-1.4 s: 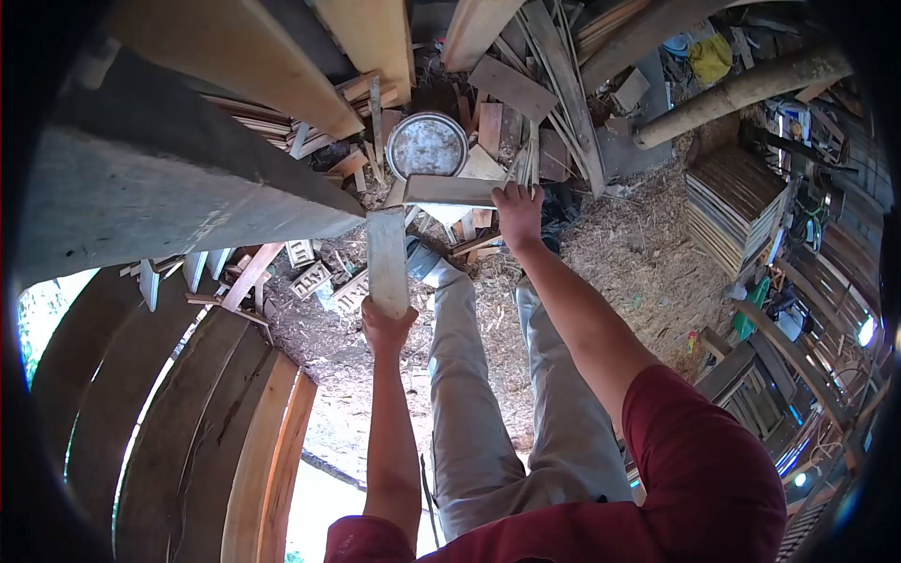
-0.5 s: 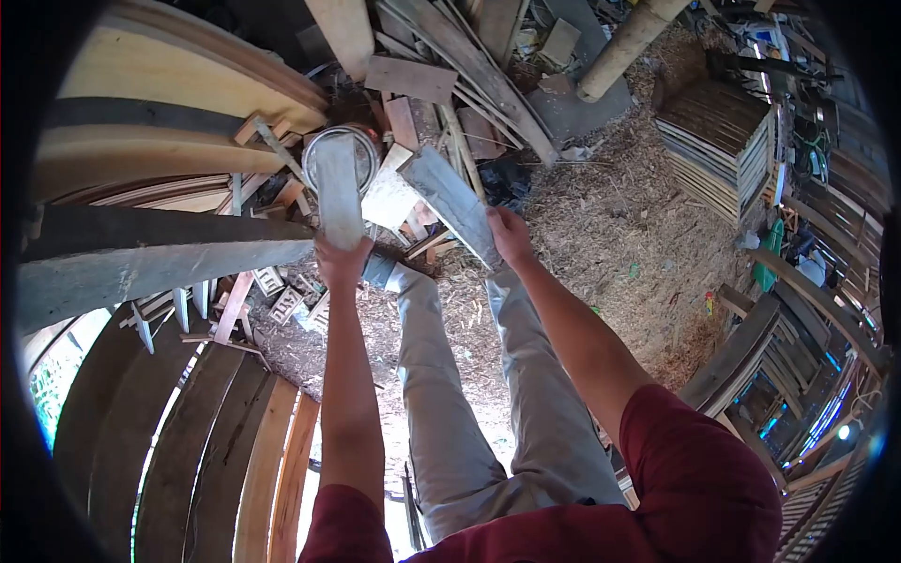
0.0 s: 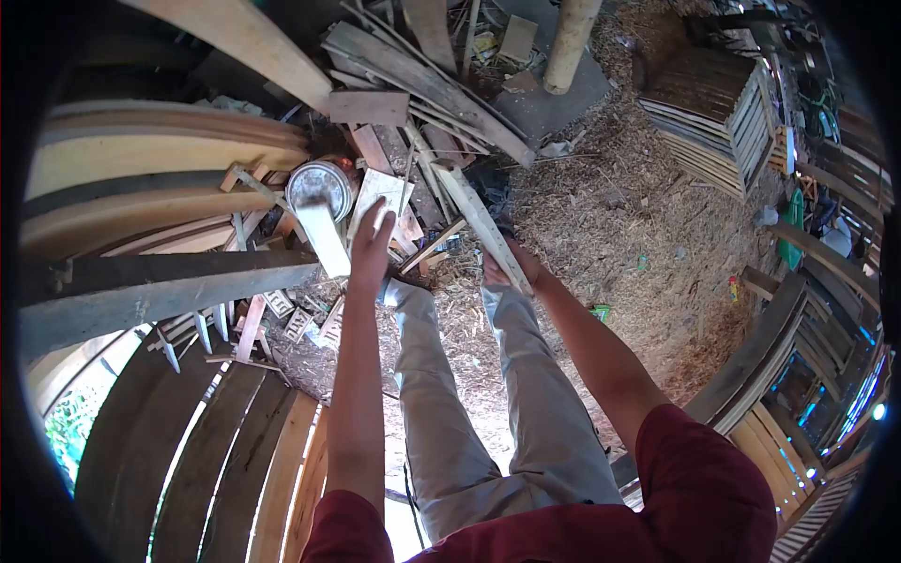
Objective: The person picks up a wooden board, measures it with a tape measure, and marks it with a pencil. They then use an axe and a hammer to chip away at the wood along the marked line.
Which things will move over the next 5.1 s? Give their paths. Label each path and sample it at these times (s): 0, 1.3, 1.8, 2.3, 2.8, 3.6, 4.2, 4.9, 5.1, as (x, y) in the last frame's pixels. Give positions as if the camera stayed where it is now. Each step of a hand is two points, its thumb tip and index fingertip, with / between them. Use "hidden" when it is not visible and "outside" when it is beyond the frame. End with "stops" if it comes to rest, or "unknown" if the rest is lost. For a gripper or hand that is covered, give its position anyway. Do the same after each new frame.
worn painted board with nail holes: (481, 228) (568, 478) (557, 560) outside (696, 534) (716, 554) (729, 541) (732, 538) (729, 533)
left hand: (392, 215)/(383, 200) outside outside outside outside outside outside outside outside
right hand: (496, 239)/(499, 266) (772, 549)/(758, 538) outside outside outside outside outside outside outside/(733, 562)

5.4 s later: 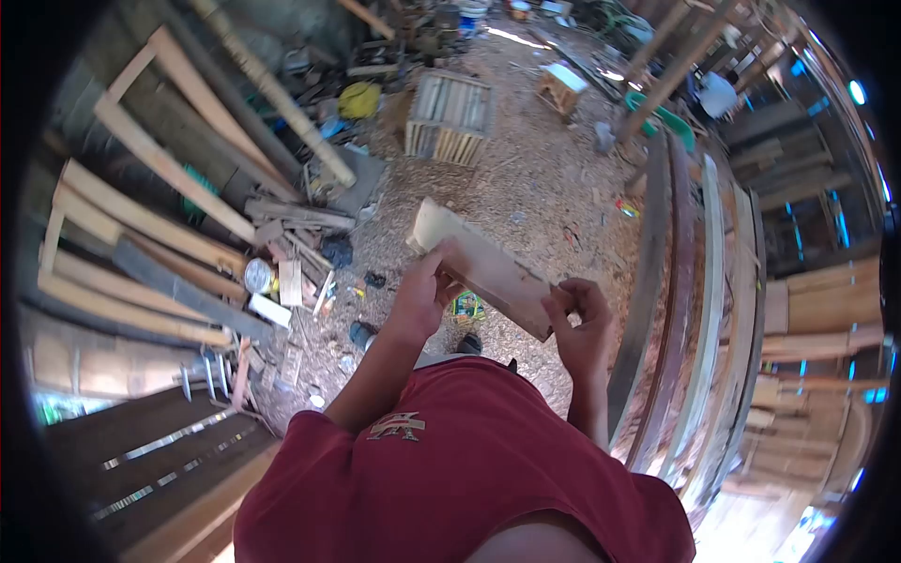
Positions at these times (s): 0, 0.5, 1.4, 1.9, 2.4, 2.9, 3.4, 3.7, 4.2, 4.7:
pale painted wooden board: (270, 310) (270, 310) (270, 310) (270, 310) (270, 310) (269, 309) (269, 307) (256, 302) (207, 259) (220, 250)
worn painted board with nail holes: (484, 269) (363, 278) (241, 267) (272, 260) (250, 267) stops
left hand: (439, 242)/(450, 243) (312, 268)/(331, 261) (203, 278)/(216, 273) (208, 317)/(215, 320) (257, 306)/(263, 310) (269, 311)/(269, 318) (267, 307)/(267, 311) (251, 302)/(254, 307) (195, 265)/(200, 264) (206, 258)/(215, 259)
right hand: (548, 300)/(562, 288) (384, 320)/(380, 301) (225, 264)/(236, 256) (258, 250)/(266, 245) (248, 254)/(250, 253) (277, 274)/(275, 273) (279, 292)/(280, 292) (273, 286)/(273, 285) (216, 244)/(219, 244) (234, 246)/(234, 236)

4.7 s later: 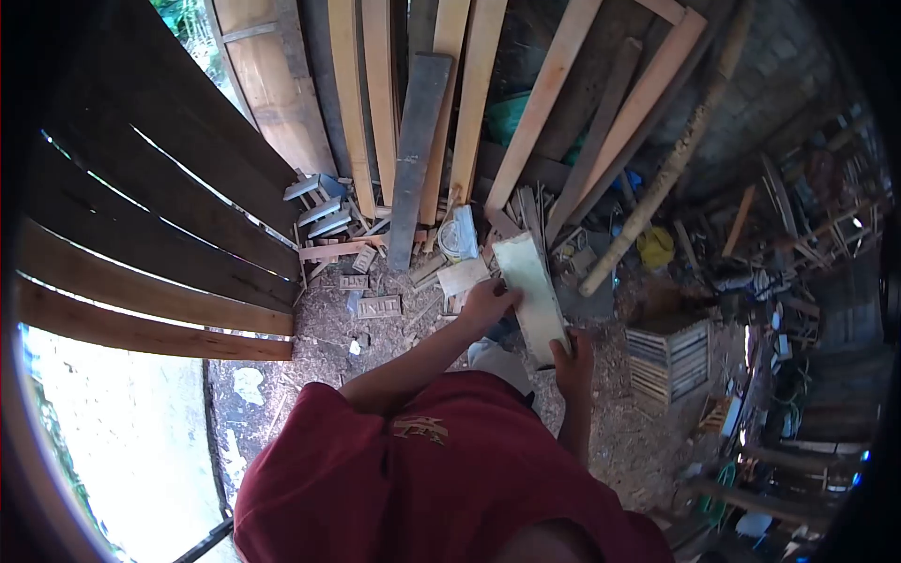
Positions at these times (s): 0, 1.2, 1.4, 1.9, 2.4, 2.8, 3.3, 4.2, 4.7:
pale painted wooden board: (532, 298) (700, 533) (720, 515) (759, 482) (765, 469) (773, 464) (788, 447) (810, 410) (808, 398)
left hand: (519, 289)/(516, 291) (702, 513)/(700, 514) (722, 504)/(718, 506) (766, 469)/(756, 478) (769, 458)/(762, 464) (776, 450)/(768, 457) (791, 435)/(785, 438) (813, 404)/(812, 401) (806, 391)/(804, 388)
right hand: (555, 343)/(565, 332) (667, 558)/(693, 562) (689, 537)/(713, 538) (734, 498)/(747, 503) (744, 486)/(756, 487) (761, 482)/(770, 478) (781, 461)/(784, 456) (806, 430)/(805, 428) (808, 414)/(807, 410)

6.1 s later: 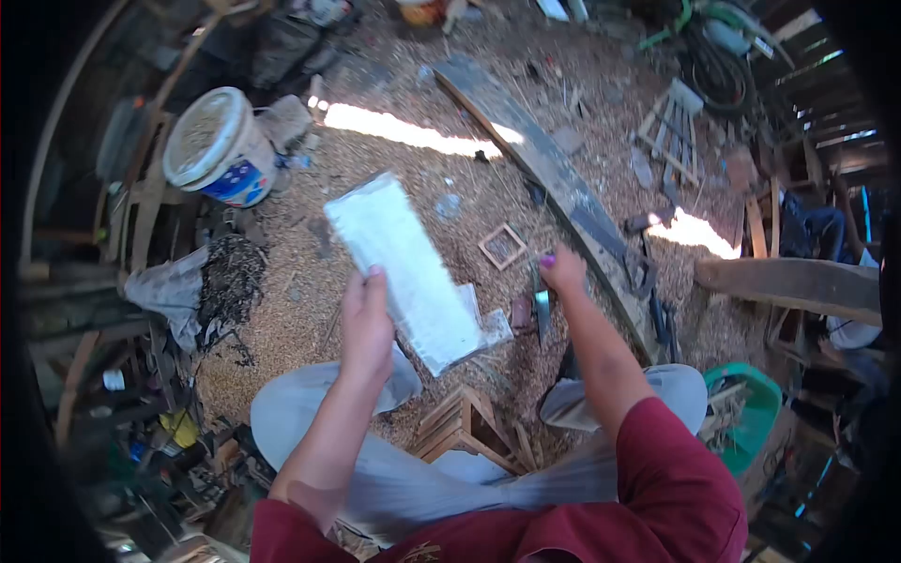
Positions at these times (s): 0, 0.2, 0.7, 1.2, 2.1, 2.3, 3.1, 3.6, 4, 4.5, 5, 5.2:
pale painted wooden board: (404, 273) (413, 307) (450, 450) (339, 424) (400, 357) (365, 354) (319, 369) (356, 410) (362, 407) (376, 403) (393, 442) (387, 468)
pink tape measure: (548, 260) (572, 289) (673, 337) (651, 448) (542, 318) (536, 325) (488, 337) (448, 464) (457, 465) (452, 492) (426, 500) (396, 513)
left hand: (377, 266)/(388, 253) (378, 304)/(401, 296) (372, 437)/(433, 397) (225, 411)/(292, 367) (322, 319)/(350, 295) (288, 310)/(321, 289) (230, 344)/(255, 307) (265, 375)/(313, 363) (280, 379)/(313, 354) (273, 361)/(305, 338) (354, 439)/(363, 398) (357, 470)/(365, 426)
right hand: (542, 267)/(558, 249) (555, 287)/(581, 285) (649, 324)/(654, 297) (712, 428)/(646, 408) (541, 308)/(533, 290) (521, 307)/(520, 290) (471, 336)/(482, 313) (423, 463)/(442, 424) (438, 464)/(457, 435) (440, 491)/(444, 466) (401, 489)/(439, 461) (382, 492)/(404, 492)

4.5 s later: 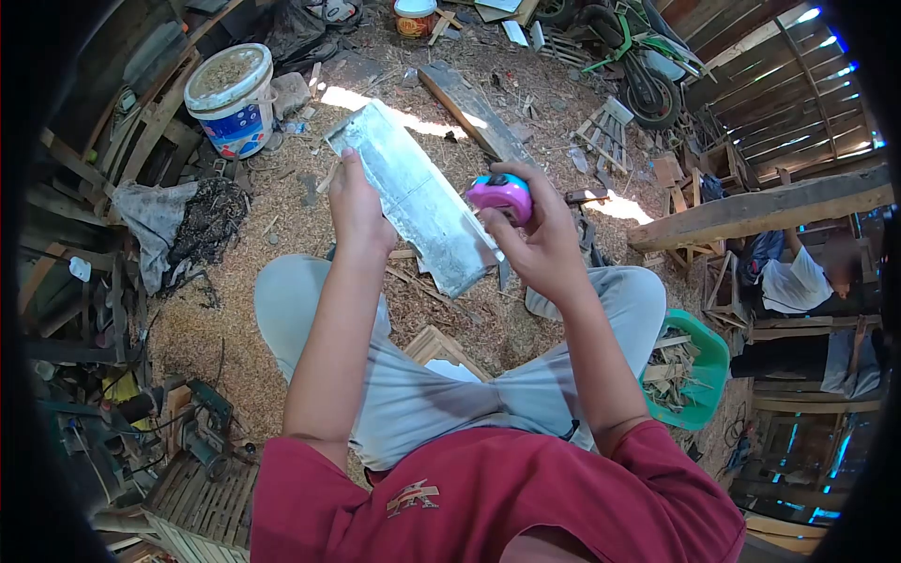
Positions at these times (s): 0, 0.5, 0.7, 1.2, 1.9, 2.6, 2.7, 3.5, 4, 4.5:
pale painted wooden board: (415, 198) (446, 189) (450, 187) (434, 167) (387, 189) (350, 184) (357, 182) (375, 183) (383, 188) (389, 188)
pink tape measure: (501, 197) (510, 126) (494, 132) (479, 159) (447, 239) (454, 269) (455, 267) (466, 275) (459, 282) (462, 286)
left hand: (347, 147)/(377, 137) (427, 166)/(427, 158) (439, 165)/(438, 155) (429, 168)/(427, 160) (339, 151)/(360, 144) (276, 150)/(291, 137) (284, 149)/(300, 136) (309, 145)/(325, 134) (317, 145)/(332, 134) (324, 144)/(342, 140)
right hand: (487, 216)/(497, 170) (489, 138)/(516, 105) (475, 143)/(506, 105) (464, 171)/(472, 122) (440, 255)/(430, 209) (449, 284)/(459, 248) (450, 282)/(460, 246) (454, 290)/(459, 263) (449, 279)/(448, 290) (454, 277)/(450, 288)

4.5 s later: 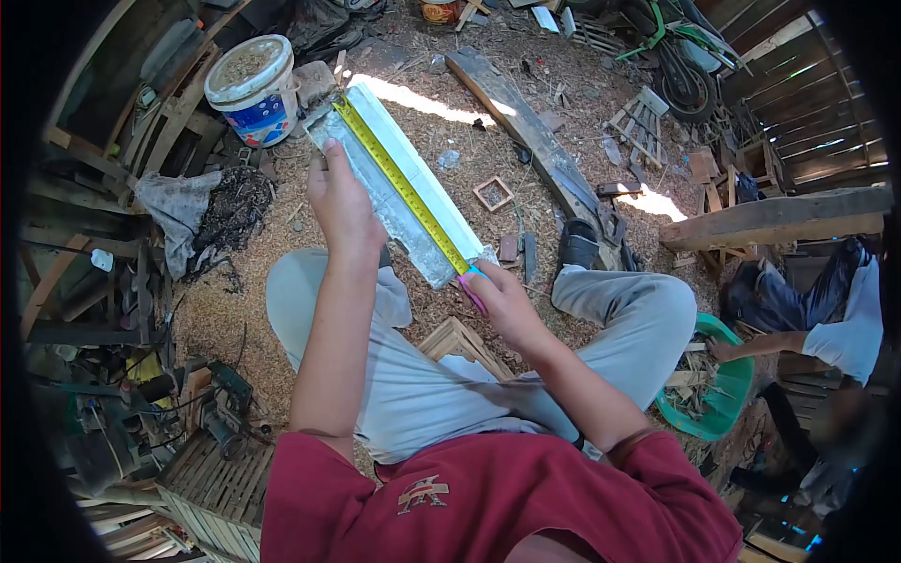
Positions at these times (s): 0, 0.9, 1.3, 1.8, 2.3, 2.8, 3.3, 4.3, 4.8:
pale painted wooden board: (397, 184) (421, 203) (438, 219) (427, 225) (437, 240) (445, 255) (453, 245) (449, 196) (392, 226)
pink tape measure: (474, 286) (530, 259) (530, 238) (498, 254) (499, 269) (506, 267) (503, 263) (507, 194) (529, 231)
short white wood piece: hidden hidden (457, 245) (457, 245) (457, 245) (457, 245) (457, 245) (447, 185) (474, 213)
left hand: (328, 141)/(348, 135) (383, 154)/(393, 157) (427, 178)/(424, 186) (409, 192)/(408, 201) (419, 209)/(420, 220) (445, 243)/(433, 247) (457, 235)/(448, 243) (445, 185)/(440, 189) (361, 208)/(377, 197)
right hand: (466, 277)/(462, 288) (532, 238)/(519, 251) (532, 223)/(522, 237) (502, 245)/(495, 259) (499, 263)/(495, 280) (501, 257)/(499, 274) (500, 253)/(497, 269) (512, 179)/(496, 187) (542, 210)/(524, 213)

